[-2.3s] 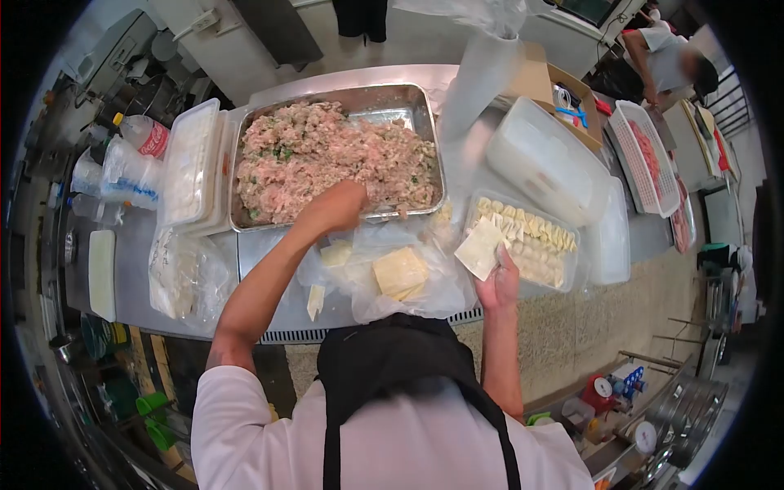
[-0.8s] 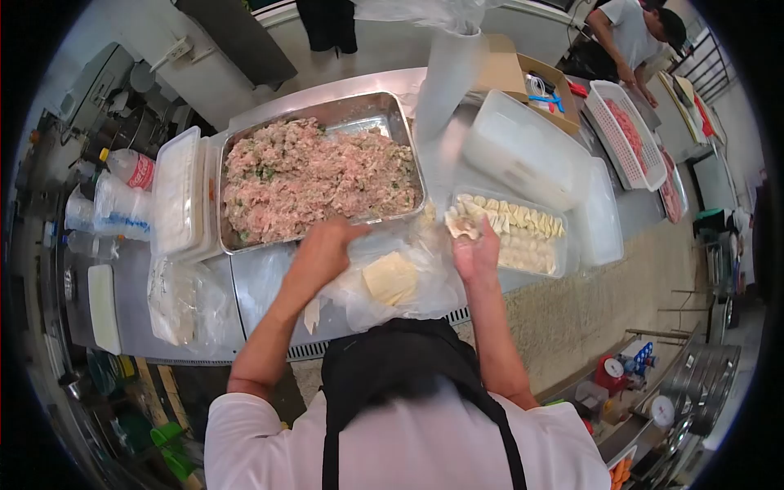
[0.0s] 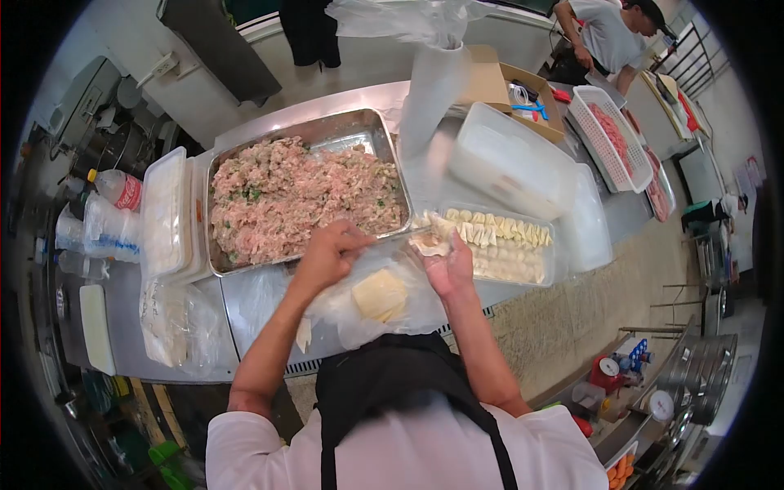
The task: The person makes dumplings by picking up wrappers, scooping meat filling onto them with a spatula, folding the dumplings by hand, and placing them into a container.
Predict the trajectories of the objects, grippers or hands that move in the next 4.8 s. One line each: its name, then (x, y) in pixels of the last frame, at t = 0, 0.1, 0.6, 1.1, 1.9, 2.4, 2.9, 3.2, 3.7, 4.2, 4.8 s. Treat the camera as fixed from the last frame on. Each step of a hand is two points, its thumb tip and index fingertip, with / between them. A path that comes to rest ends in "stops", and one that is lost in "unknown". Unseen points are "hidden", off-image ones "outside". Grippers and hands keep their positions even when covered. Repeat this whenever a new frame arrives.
metal spatula: (390, 234) (396, 246) (385, 241) (360, 238) (361, 235) (409, 244) (412, 266) (376, 233) (363, 232) (353, 237) (312, 234)
dumpling wrapper: (431, 239) (434, 233) (448, 237) (451, 236) (442, 239) (449, 234) (438, 249) (490, 247) (511, 233) (508, 234) hidden
left hand: (356, 252)/(373, 239) (365, 265)/(377, 257) (348, 268)/(365, 252) (326, 247)/(343, 236) (328, 250)/(351, 239) (371, 270)/(392, 252) (371, 285)/(393, 266) (329, 275)/(349, 250) (321, 275)/(332, 250) (316, 276)/(325, 251) (294, 270)/(297, 252)
right hand: (455, 225)/(432, 215) (455, 223)/(434, 213) (468, 226)/(453, 214) (472, 227)/(457, 214) (463, 226)/(445, 215) (469, 227)/(454, 213) (430, 257)/(442, 226) (489, 231)/(477, 238) (504, 234)/(512, 224) (494, 243)/(507, 227) (379, 307)/(375, 296)

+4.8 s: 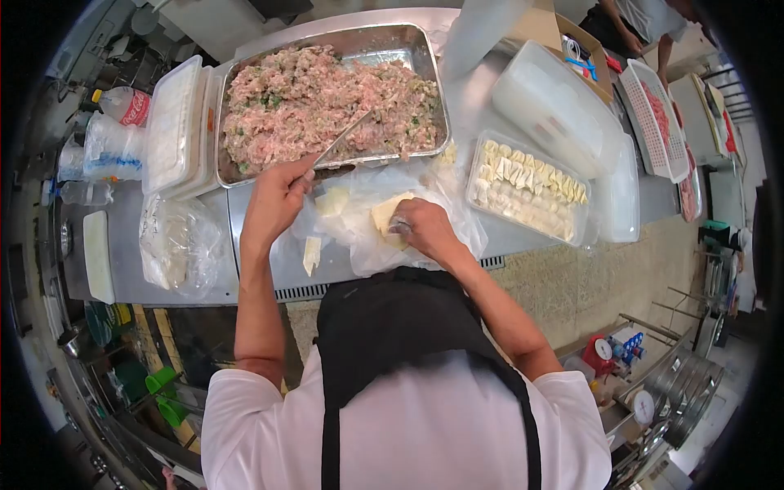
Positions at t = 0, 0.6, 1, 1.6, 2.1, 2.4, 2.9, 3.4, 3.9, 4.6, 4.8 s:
metal spatula: (337, 141) (373, 146) (371, 141) (380, 136) (382, 130) (388, 136) (392, 133) (405, 146) (435, 170) (400, 149) (397, 134)
dumpling wrapper: (390, 214) (417, 212) (462, 192) (479, 184) (473, 175) (467, 167) (478, 176) (469, 168) (465, 160) (476, 170) (475, 170)
left hand: (310, 180)/(316, 160) (331, 157)/(352, 143) (332, 151)/(347, 144) (343, 143)/(361, 132) (343, 139)/(367, 125) (365, 143)/(378, 139) (356, 144)/(368, 138) (374, 154)/(391, 148) (391, 184)/(414, 169) (360, 157)/(377, 151) (362, 142)/(378, 135)
right hand: (400, 233)/(397, 220) (429, 202)/(430, 201) (491, 185)/(467, 170) (498, 184)/(482, 166) (503, 170)/(482, 155) (494, 163)/(474, 148) (507, 174)/(490, 158) (498, 164)/(479, 150) (489, 154)/(469, 140) (500, 161)/(486, 148) (499, 161)/(484, 147)

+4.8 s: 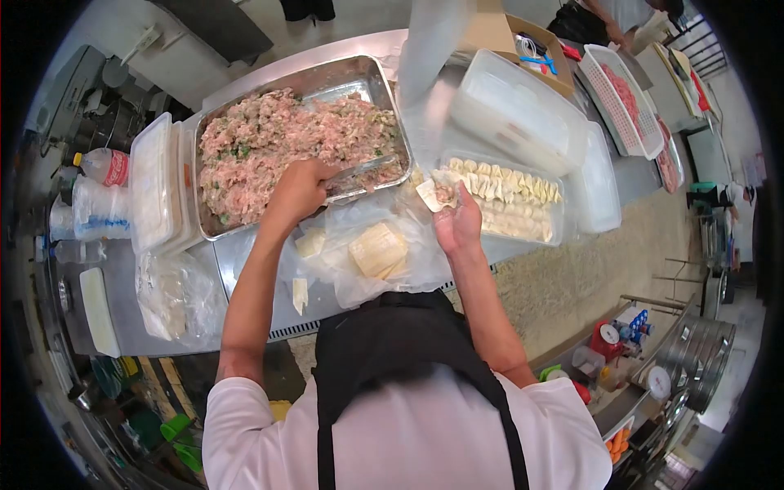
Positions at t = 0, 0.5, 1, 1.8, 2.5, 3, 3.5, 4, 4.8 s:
metal spatula: (358, 171) (362, 186) (384, 203) (368, 188) (357, 190) (354, 193) (326, 189) (333, 180) (356, 180)
dumpling wrapper: (440, 192) (438, 192) (441, 189) (476, 199) (535, 192) (528, 195) hidden hidden hidden
dumpling wrapper: hidden hidden hidden hidden hidden hidden (365, 248) (421, 211) (440, 197)
left hand: (327, 185)/(340, 176) (324, 198)/(342, 181) (347, 226)/(365, 212) (323, 225)/(337, 202) (316, 229)/(327, 206) (317, 230)/(325, 206) (304, 226)/(310, 206) (313, 185)/(316, 180) (329, 190)/(342, 178)
right hand: (461, 180)/(446, 168) (461, 179)/(445, 167) (462, 178)/(442, 165) (466, 189)/(463, 195) (519, 192)/(536, 186) (519, 197)/(529, 188) (377, 265)/(373, 258) (444, 200)/(427, 196) (461, 188)/(443, 179)

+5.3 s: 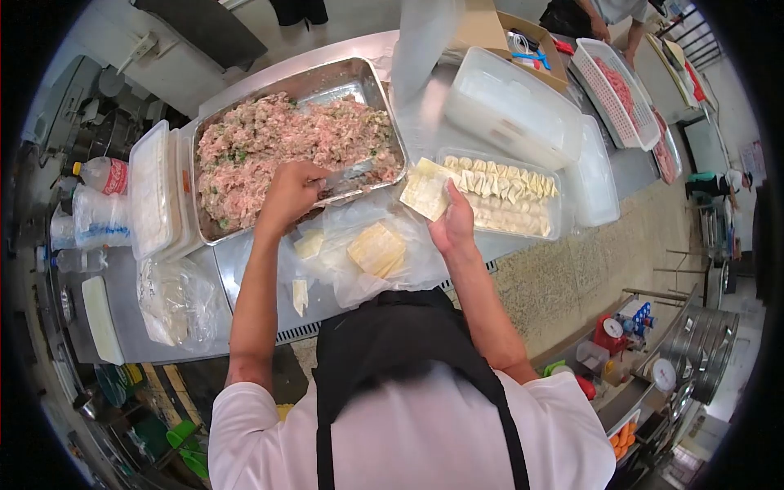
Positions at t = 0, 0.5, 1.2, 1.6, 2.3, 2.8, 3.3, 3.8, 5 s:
metal spatula: (345, 174) (363, 177) (381, 192) (357, 176) (291, 192) (297, 199) (340, 185) (334, 185) (331, 186)
dumpling wrapper: (429, 189) (438, 191) (435, 180) (459, 183) (463, 192) (450, 191) (445, 200) (421, 187) (454, 186)
left hand: (323, 186)/(336, 173) (340, 179)/(351, 170) (349, 216)/(362, 202) (315, 203)/(334, 188) (262, 219)/(274, 203) (267, 218)/(282, 204) (311, 195)/(319, 186) (297, 208)/(314, 192) (309, 192)/(308, 192)
right hand: (450, 178)/(430, 170) (460, 181)/(445, 172) (456, 173)/(437, 161) (482, 174)/(465, 163) (484, 181)/(467, 169) (470, 181)/(455, 168) (466, 187)/(451, 175) (444, 174)/(421, 165) (474, 173)/(457, 161)

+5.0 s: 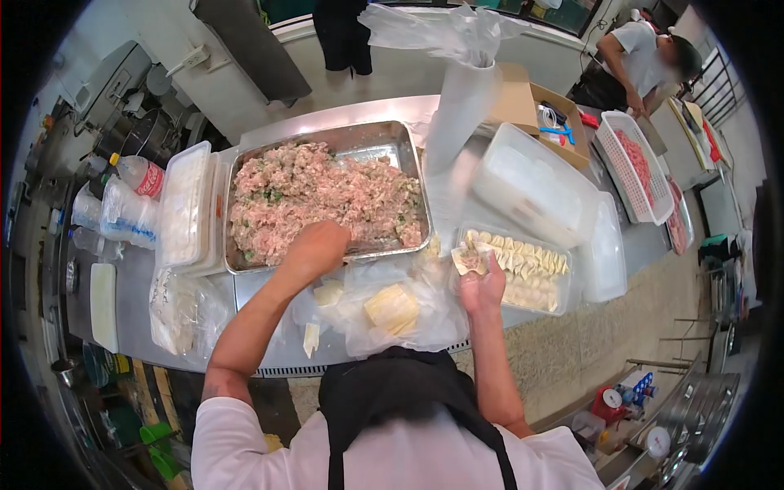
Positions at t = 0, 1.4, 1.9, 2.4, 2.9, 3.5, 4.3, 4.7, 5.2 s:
metal spatula: (360, 245) (408, 263) (386, 257) (383, 262) (365, 262) (328, 253) (356, 247) (362, 247) (369, 247)
dumpling wrapper: (472, 260) (438, 240) (536, 270) (551, 263) (549, 268) hidden hidden hidden hidden
dumpling wrapper: hidden hidden hidden hidden hidden (380, 304) (391, 309) (446, 283) (452, 273)
left hand: (339, 247)/(338, 247) (365, 293)/(383, 275) (338, 295)/(353, 273) (340, 297)/(354, 275) (328, 294)/(338, 272) (300, 275)/(309, 260) (330, 243)/(331, 242) (333, 237)/(337, 233) (342, 251)/(344, 248)
right hand: (492, 249)/(477, 236) (435, 268)/(448, 230) (534, 256)/(521, 269) (540, 264)/(555, 254) (534, 273)/(549, 264) (389, 323)/(389, 312) (401, 307)/(404, 303) (475, 273)/(443, 260) (470, 269)/(452, 251)

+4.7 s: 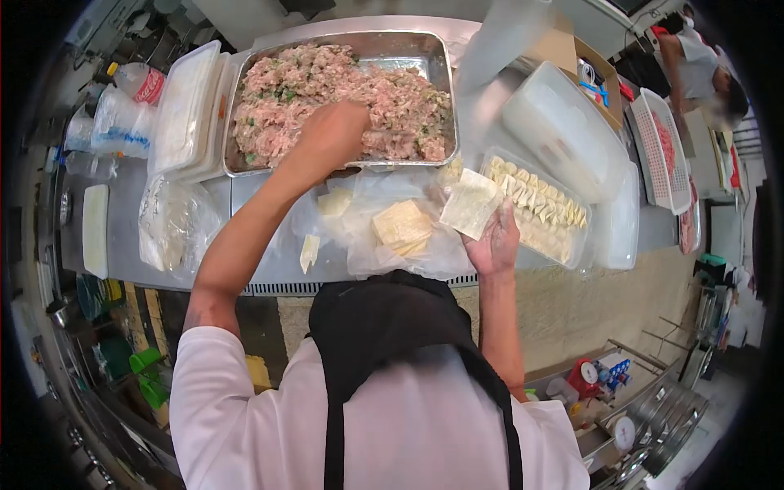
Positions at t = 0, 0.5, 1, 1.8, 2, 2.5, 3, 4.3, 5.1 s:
metal spatula: (382, 151) (389, 154) (357, 142) (375, 155) (385, 155) (416, 177) (376, 156) (420, 175) (405, 150)
dumpling wrapper: (472, 203) (478, 195) (476, 190) (473, 183) (465, 175) (456, 163) (486, 171) (475, 175) (508, 193)
left hand: (351, 135)/(356, 131) (358, 154)/(360, 152) (329, 143)/(344, 135) (343, 154)/(363, 145) (344, 168)/(364, 159) (378, 192)/(397, 176) (346, 157)/(359, 149) (368, 196)/(390, 183) (350, 189)/(371, 168)

